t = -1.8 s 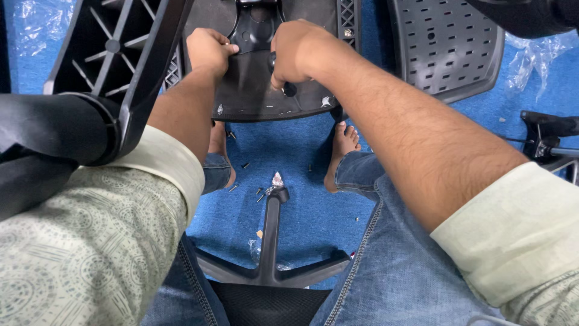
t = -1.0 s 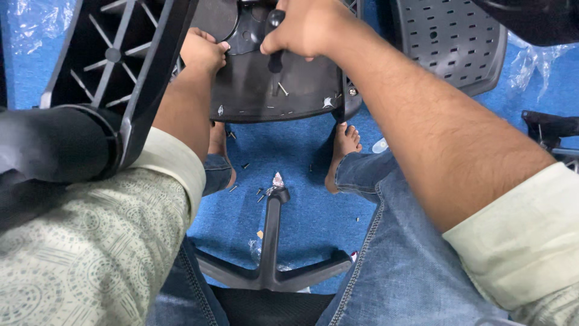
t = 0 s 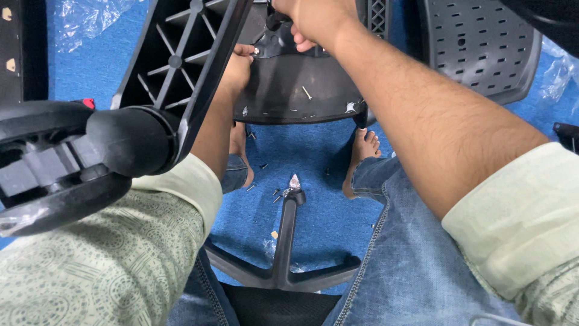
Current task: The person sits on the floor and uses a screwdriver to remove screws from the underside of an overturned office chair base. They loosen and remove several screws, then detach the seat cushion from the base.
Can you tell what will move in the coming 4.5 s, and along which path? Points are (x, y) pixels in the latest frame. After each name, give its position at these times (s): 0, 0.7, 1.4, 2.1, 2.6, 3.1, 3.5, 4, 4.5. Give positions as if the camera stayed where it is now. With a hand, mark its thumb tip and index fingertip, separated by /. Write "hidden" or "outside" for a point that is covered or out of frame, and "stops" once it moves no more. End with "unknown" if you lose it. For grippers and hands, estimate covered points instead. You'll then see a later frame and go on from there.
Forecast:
black-handled screwdriver: (271, 24) (274, 22) (274, 29) (275, 34) (276, 41) (278, 40) (270, 36) (294, 46) (306, 54)
black five-star chair base with casters: (175, 62) (175, 62) (175, 62) (175, 62) (175, 62) (175, 62) (175, 62) (175, 62) outside
left hand: (249, 54)/(247, 52) (247, 47)/(242, 48) (278, 43)/(294, 44) (286, 36)/(303, 38) (282, 35)/(301, 38) (290, 39)/(304, 42) (280, 38)/(295, 41) (351, 150)/(327, 123) (214, 66)/(230, 66)
right hand: (274, 0)/(285, 17) outside/(294, 28) (273, 17)/(285, 21) (280, 27)/(288, 26) (274, 30)/(285, 32) (277, 51)/(288, 49) (278, 52)/(290, 47) (294, 46)/(312, 35) (298, 49)/(316, 31)

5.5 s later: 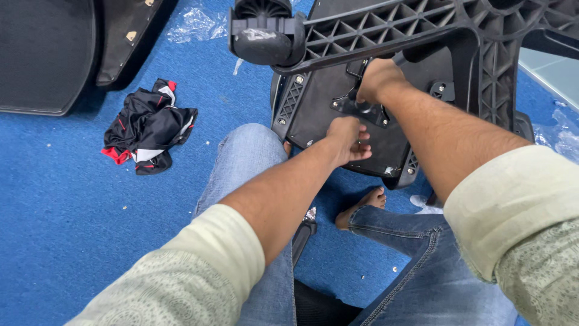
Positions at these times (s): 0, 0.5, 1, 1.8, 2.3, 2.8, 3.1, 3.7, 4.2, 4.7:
black-handled screwdriver: (360, 98) (353, 88) (345, 89) (335, 99) (343, 87) (345, 97) (348, 92) hidden hidden (346, 89)
left hand: (358, 122)/(363, 129) (343, 91)/(355, 99) (322, 119)/(319, 96) (328, 98)/(346, 111) (340, 75)/(355, 86) (335, 90)/(365, 96) (341, 84)/(356, 96) (335, 86)/(353, 90) (345, 82)/(354, 91) (337, 81)/(356, 95)
right hand: (360, 101)/(372, 85) (352, 77)/(357, 89) (350, 93)/(361, 90) (343, 85)/(346, 84) (346, 80)/(351, 91) (342, 83)/(343, 91) (347, 85)/(350, 93) (335, 88)/(329, 96) (345, 101)/(353, 96) (351, 79)/(350, 90)

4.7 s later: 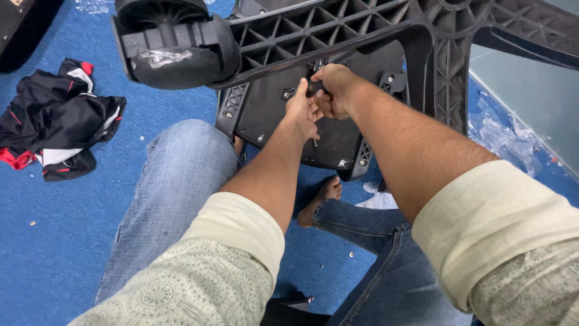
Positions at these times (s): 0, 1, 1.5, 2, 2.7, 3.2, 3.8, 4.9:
black-handled screwdriver: (313, 88) (315, 95) (302, 92) (307, 88) (304, 88) (313, 90) hidden (307, 89)
left hand: (304, 78)/(324, 93) (316, 81)/(320, 93) (304, 77)/(320, 88) (297, 80)/(316, 93) (303, 75)/(314, 91) (307, 77)/(316, 94) (300, 84)/(319, 96) (305, 75)/(309, 92)
right hand: (318, 76)/(318, 89) (313, 84)/(312, 94) (317, 98)/(313, 96) (308, 80)/(306, 86) (310, 93)/(320, 88) (312, 78)/(310, 88) (302, 89)/(305, 97) (305, 79)/(304, 88)

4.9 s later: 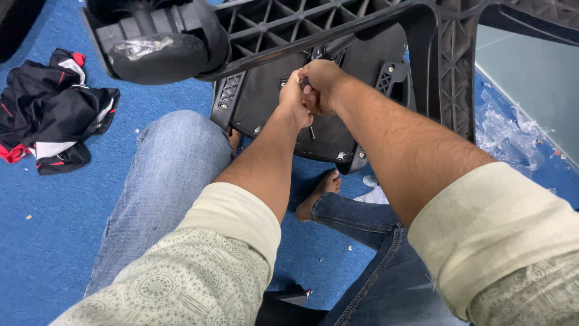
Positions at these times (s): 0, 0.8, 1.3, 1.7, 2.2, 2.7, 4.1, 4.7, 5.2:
left hand: (302, 67)/(307, 85) (291, 76)/(313, 93) (298, 69)/(306, 86) (291, 74)/(308, 90) (302, 65)/(310, 83) (298, 70)/(305, 87) (310, 72)/(318, 85) (302, 66)/(303, 83) (297, 63)/(302, 85)
right hand: (302, 72)/(301, 81) (304, 73)/(308, 80) (306, 86)/(317, 84) (309, 74)/(307, 90) (309, 85)/(316, 82) (302, 70)/(301, 80) (304, 100)/(311, 101) (299, 71)/(303, 81) (300, 64)/(307, 72)

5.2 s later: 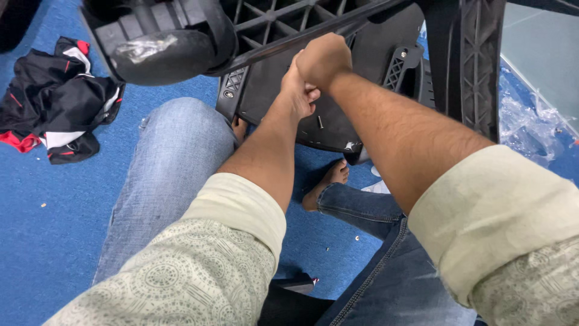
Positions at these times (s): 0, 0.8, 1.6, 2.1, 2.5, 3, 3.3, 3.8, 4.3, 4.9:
black-handled screwdriver: (316, 70) (320, 70) (310, 76) (311, 80) (316, 75) (324, 69) (318, 67) (316, 78) (311, 65) (307, 78)
left hand: (304, 52)/(309, 75) (313, 67)/(318, 78) (307, 60)/(318, 76) (298, 74)/(317, 84) (308, 97)/(313, 96) (319, 85)/(326, 93) (318, 82)/(328, 91) (303, 73)/(322, 81) (305, 60)/(320, 68) (300, 69)/(327, 73)
right hand: (307, 53)/(314, 61) (325, 78)/(334, 72) (312, 81)/(315, 80) (313, 68)/(312, 79) (319, 67)/(321, 74) (326, 62)/(343, 59) (322, 65)/(336, 55) (315, 66)/(317, 81) (321, 76)/(326, 70) (312, 60)/(315, 68)

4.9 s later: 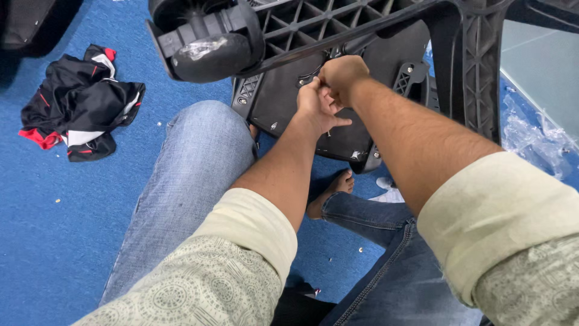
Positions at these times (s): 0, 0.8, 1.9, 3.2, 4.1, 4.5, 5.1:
black-handled screwdriver: (321, 83) (328, 79) hidden (337, 87) (334, 85) (334, 85) (331, 80)
left hand: (315, 75)/(341, 80) (321, 69)/(332, 75) (311, 75)/(329, 81) (335, 108)/(340, 111) (298, 110)/(303, 80) (298, 108)/(303, 81) (324, 83)/(330, 70)
right hand: (327, 67)/(329, 74) (335, 86)/(341, 82) (313, 79)/(323, 87) (335, 78)/(342, 88) (334, 76)/(338, 86) (334, 75)/(340, 85) (332, 63)/(337, 75)

